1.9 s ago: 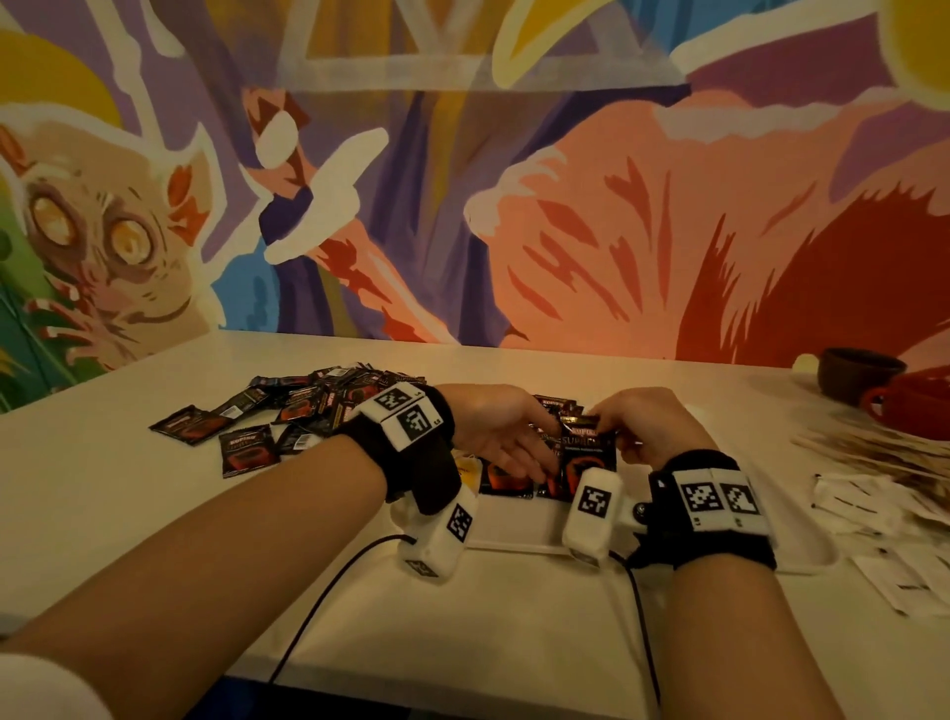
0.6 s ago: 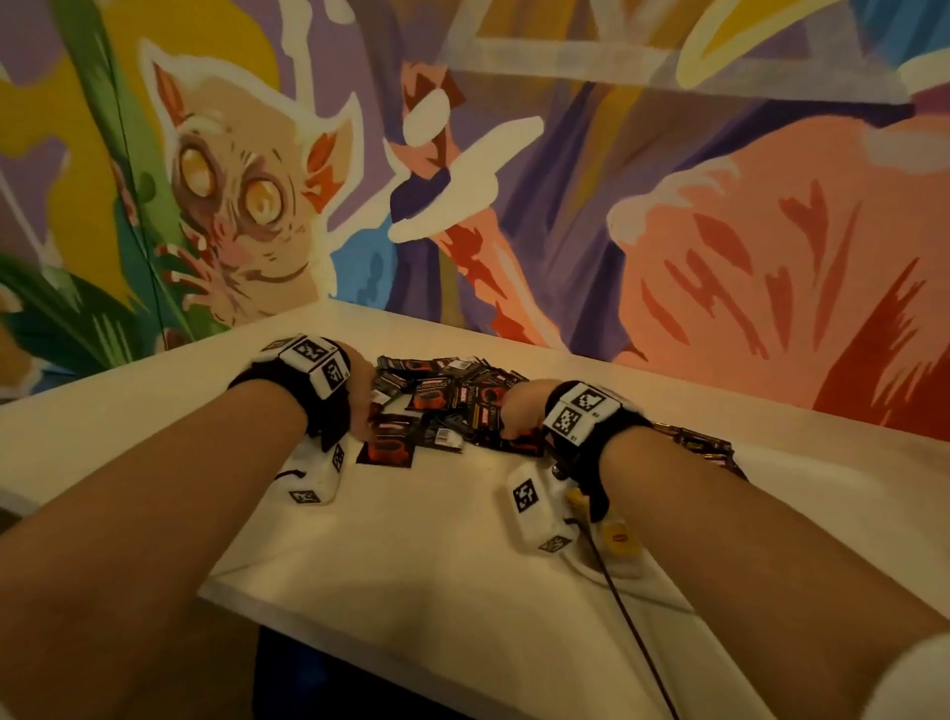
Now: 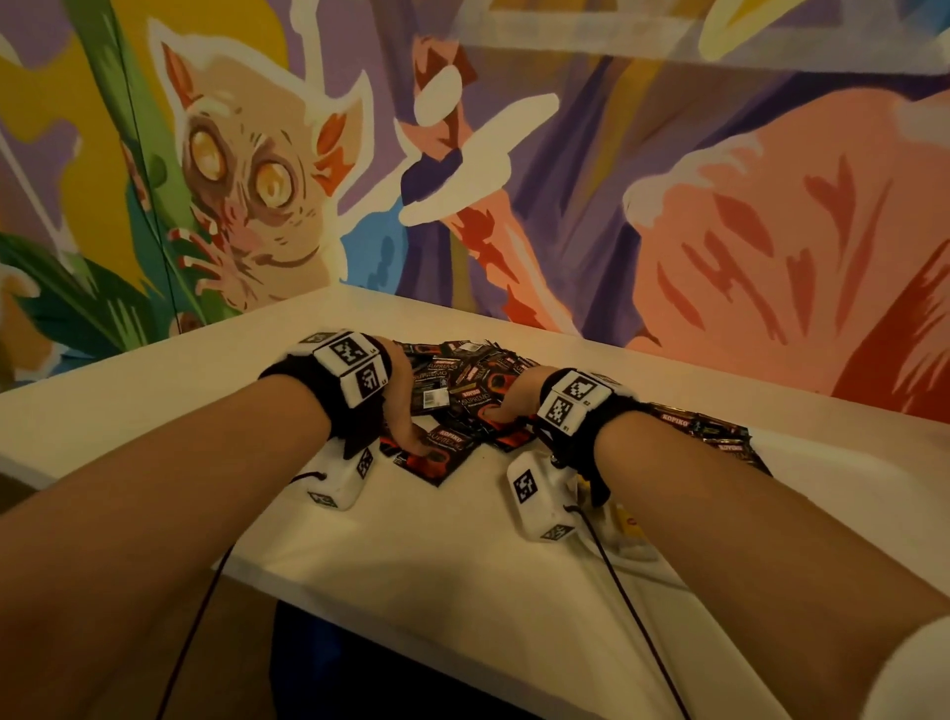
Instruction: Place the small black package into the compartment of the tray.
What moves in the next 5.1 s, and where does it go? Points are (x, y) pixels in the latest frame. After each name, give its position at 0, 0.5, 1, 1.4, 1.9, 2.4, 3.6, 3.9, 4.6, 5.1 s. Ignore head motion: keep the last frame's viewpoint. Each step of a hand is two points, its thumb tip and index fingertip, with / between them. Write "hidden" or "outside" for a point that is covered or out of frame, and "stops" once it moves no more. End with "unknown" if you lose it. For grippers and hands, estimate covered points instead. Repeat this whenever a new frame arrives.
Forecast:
bunch of black coffee sachets: (450, 413) (462, 412) (476, 400) (507, 344) (604, 375) (675, 397) (657, 394) (641, 388) (635, 387) (665, 380)
right hand: (485, 406)/(511, 389) (473, 410)/(480, 410) (479, 421)/(477, 420) (509, 346)/(503, 323) (598, 365)/(596, 348) (691, 374)/(715, 356) (691, 406)/(701, 399) (712, 391)/(702, 377) (666, 407)/(665, 404) (683, 390)/(677, 369)

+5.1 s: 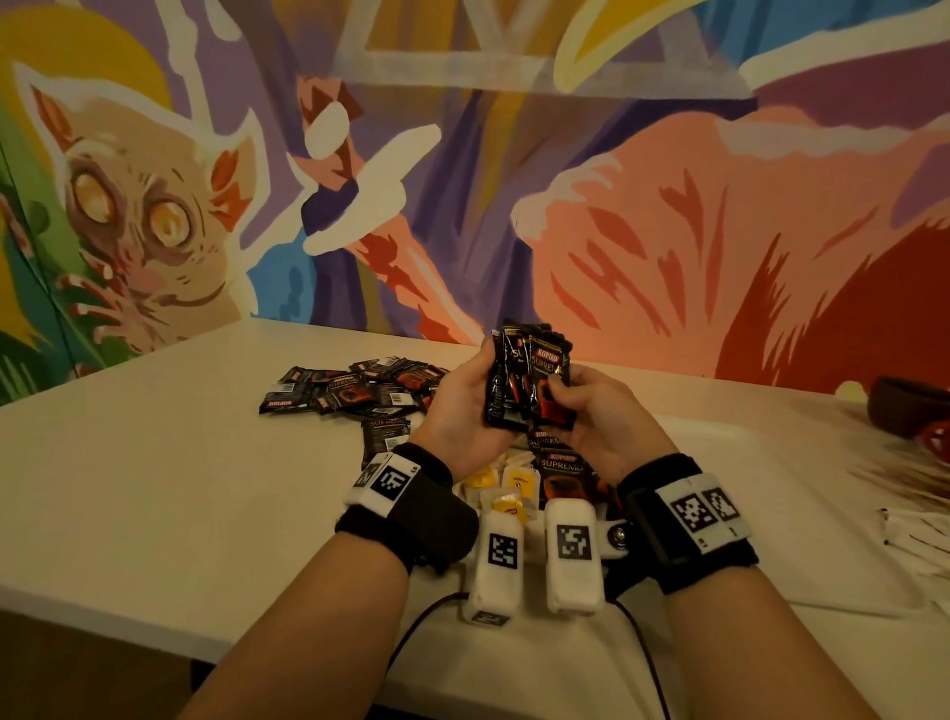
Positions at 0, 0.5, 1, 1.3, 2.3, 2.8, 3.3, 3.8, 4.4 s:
bunch of black coffee sachets: (525, 377) (495, 382) (524, 387) (539, 402) (529, 415) (544, 417) (524, 420) (542, 411) (510, 397)
black coffee sachet: hidden hidden hidden hidden (589, 484) (569, 495) hidden hidden hidden
left hand: (492, 340)/(539, 351) (493, 325)/(533, 347) (548, 388)/(568, 374) (558, 420)/(569, 397) (544, 421)/(548, 419) (560, 423)/(564, 412) (553, 389)/(557, 421) (557, 417)/(564, 402) (520, 383)/(541, 391)
right hand: (541, 385)/(534, 366) (498, 427)/(499, 319) (507, 442)/(510, 316) (581, 394)/(576, 391) (613, 470)/(616, 465) (580, 414)/(581, 410) (601, 465)/(603, 463) (585, 412)/(582, 399) (602, 494)/(595, 474)

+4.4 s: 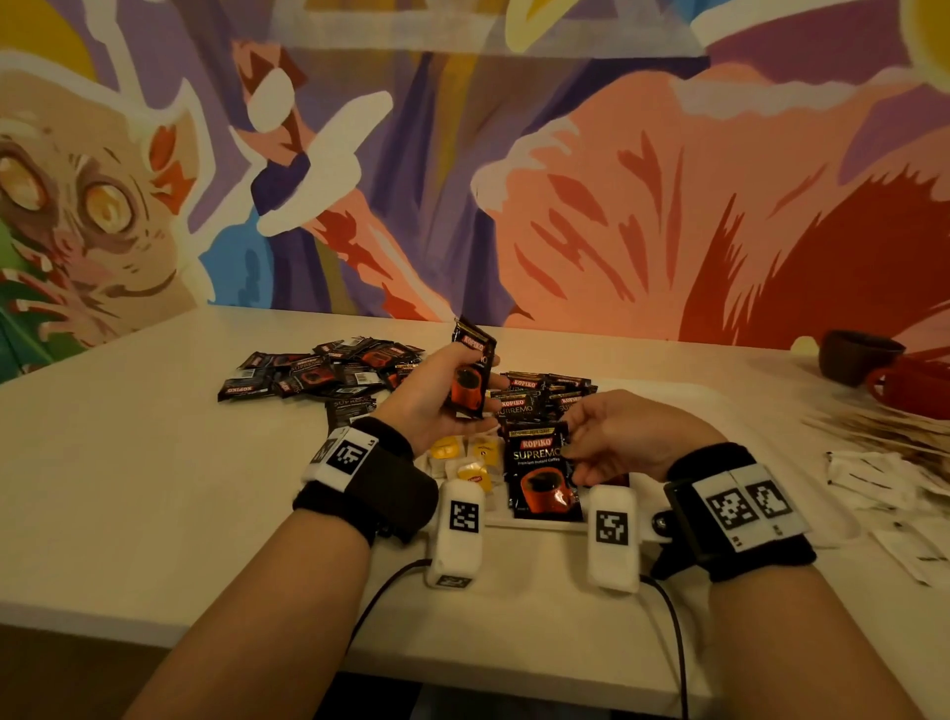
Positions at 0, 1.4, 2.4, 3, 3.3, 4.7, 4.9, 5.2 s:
bunch of black coffee sachets: (471, 368) (494, 377) hidden hidden hidden hidden hidden hidden
bunch of black coffee sachets: hidden hidden hidden hidden hidden (341, 361) (350, 355) (386, 309)
black coffee sachet: hidden (544, 474) (541, 497) hidden hidden hidden hidden hidden
black coffee sachet: hidden hidden (560, 417) (531, 476) stops
left hand: (479, 353)/(502, 361) (503, 352)/(529, 389) (507, 349)/(543, 429) (405, 305)/(427, 321) (265, 332)/(265, 342) (326, 361)/(324, 374) (332, 371)/(342, 359) (336, 282)/(358, 302)
right hand: (564, 456)/(556, 438) (566, 459)/(567, 452) (576, 397)/(568, 386) (538, 371)/(530, 355) (389, 324)/(389, 311) unknown

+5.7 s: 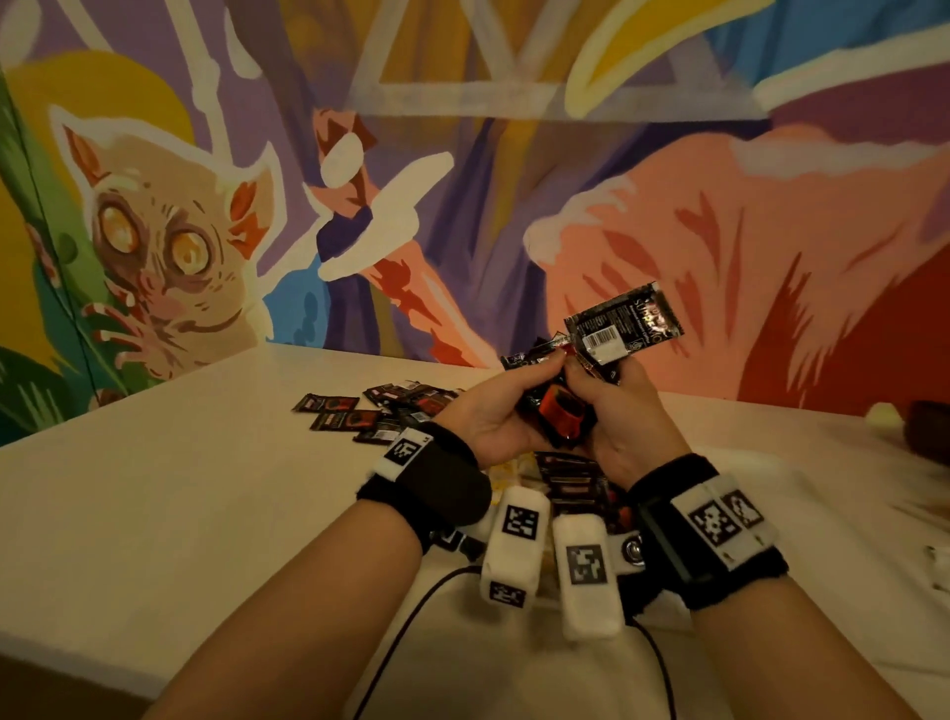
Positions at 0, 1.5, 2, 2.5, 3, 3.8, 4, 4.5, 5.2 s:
bunch of black coffee sachets: (572, 379) (560, 393) (548, 376) (557, 385) (538, 376) (573, 391) (556, 380) (602, 392) (604, 397)
left hand: (570, 360)/(590, 363) (564, 383)/(552, 364) (540, 375)/(541, 354) (567, 399)/(546, 349) (548, 380)/(537, 357) (564, 382)/(564, 357) (549, 377)/(545, 357) (567, 393)/(577, 370) (594, 393)/(583, 391)
right hand: (562, 360)/(573, 341) (602, 432)/(599, 423) (628, 418)/(642, 413) (585, 423)/(578, 399) (630, 406)/(629, 379) (609, 413)/(607, 392) (637, 405)/(640, 383) (631, 406)/(634, 379) (625, 409)/(615, 379)

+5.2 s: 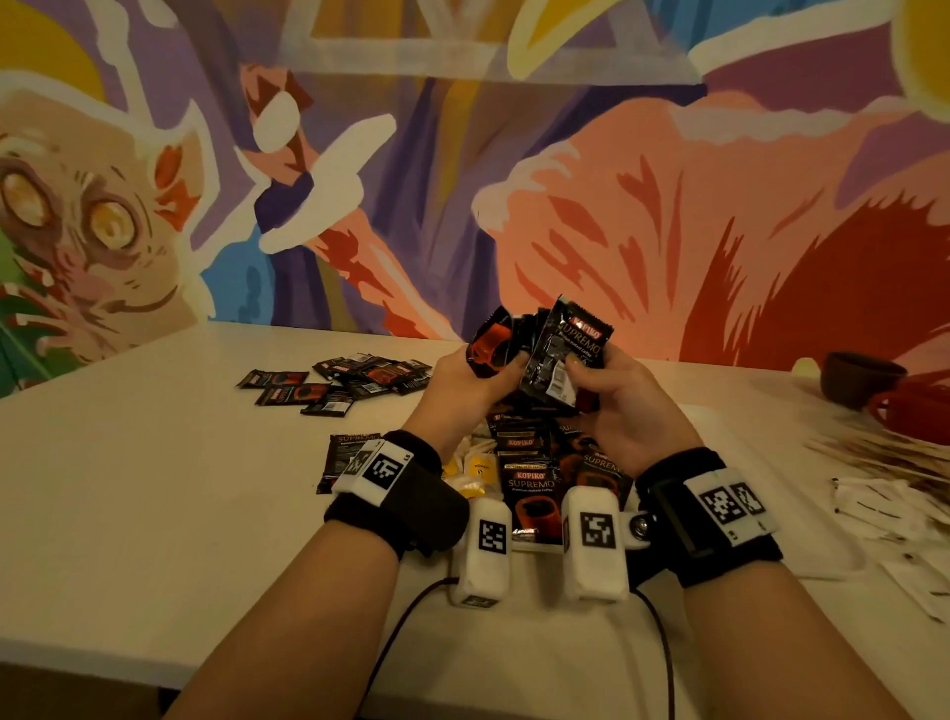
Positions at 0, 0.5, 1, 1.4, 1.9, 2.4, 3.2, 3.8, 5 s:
bunch of black coffee sachets: (540, 353) (520, 356) (483, 356) (497, 369) (501, 359) (520, 382) (590, 375) (531, 417) (631, 403)
black coffee sachet: hidden hidden hidden hidden hidden hidden (622, 435) (608, 497) (675, 455)
left hand: (530, 349)/(522, 350) (484, 313)/(533, 332) (488, 321)/(515, 330) (477, 305)/(531, 320) (518, 365)/(533, 359) (555, 400)/(561, 379) (614, 416)/(605, 402) (538, 473)/(512, 465) (599, 422)/(609, 399)
right hand: (559, 364)/(550, 335) (526, 355)/(515, 323) (483, 338)/(489, 266) (476, 431)/(463, 312) (499, 367)/(520, 273) (580, 391)/(583, 363) (631, 419)/(615, 416) (614, 488)/(643, 497) (695, 465)/(683, 450)

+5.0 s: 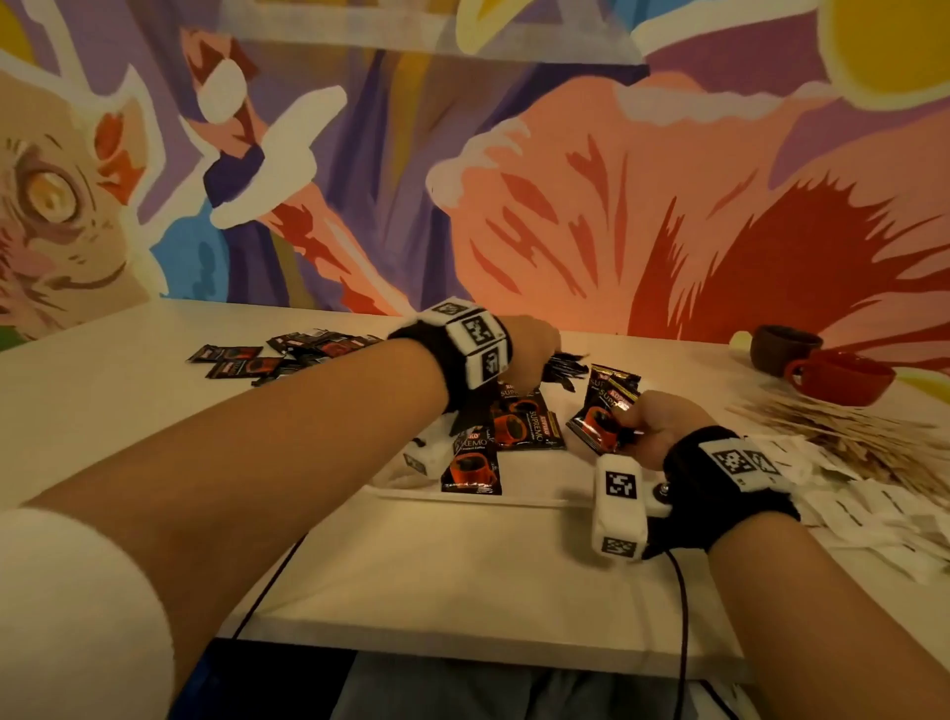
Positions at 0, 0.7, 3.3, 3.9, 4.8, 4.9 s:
bunch of black coffee sachets: (561, 368) (570, 403) (450, 308) (504, 352) (453, 356) (456, 355)
black coffee sachet: (601, 416) (624, 425) (513, 410) hidden hidden hidden
left hand: (531, 386)/(542, 365) (550, 429)/(539, 397) (467, 353)/(460, 347) (536, 365)/(540, 365) (464, 351)/(476, 347) (469, 356)/(475, 349)
right hand: (617, 424)/(610, 412) (629, 435)/(621, 417) (528, 404)/(527, 399) (531, 355)/(537, 349) (538, 408)/(542, 404) (538, 375)/(548, 382)

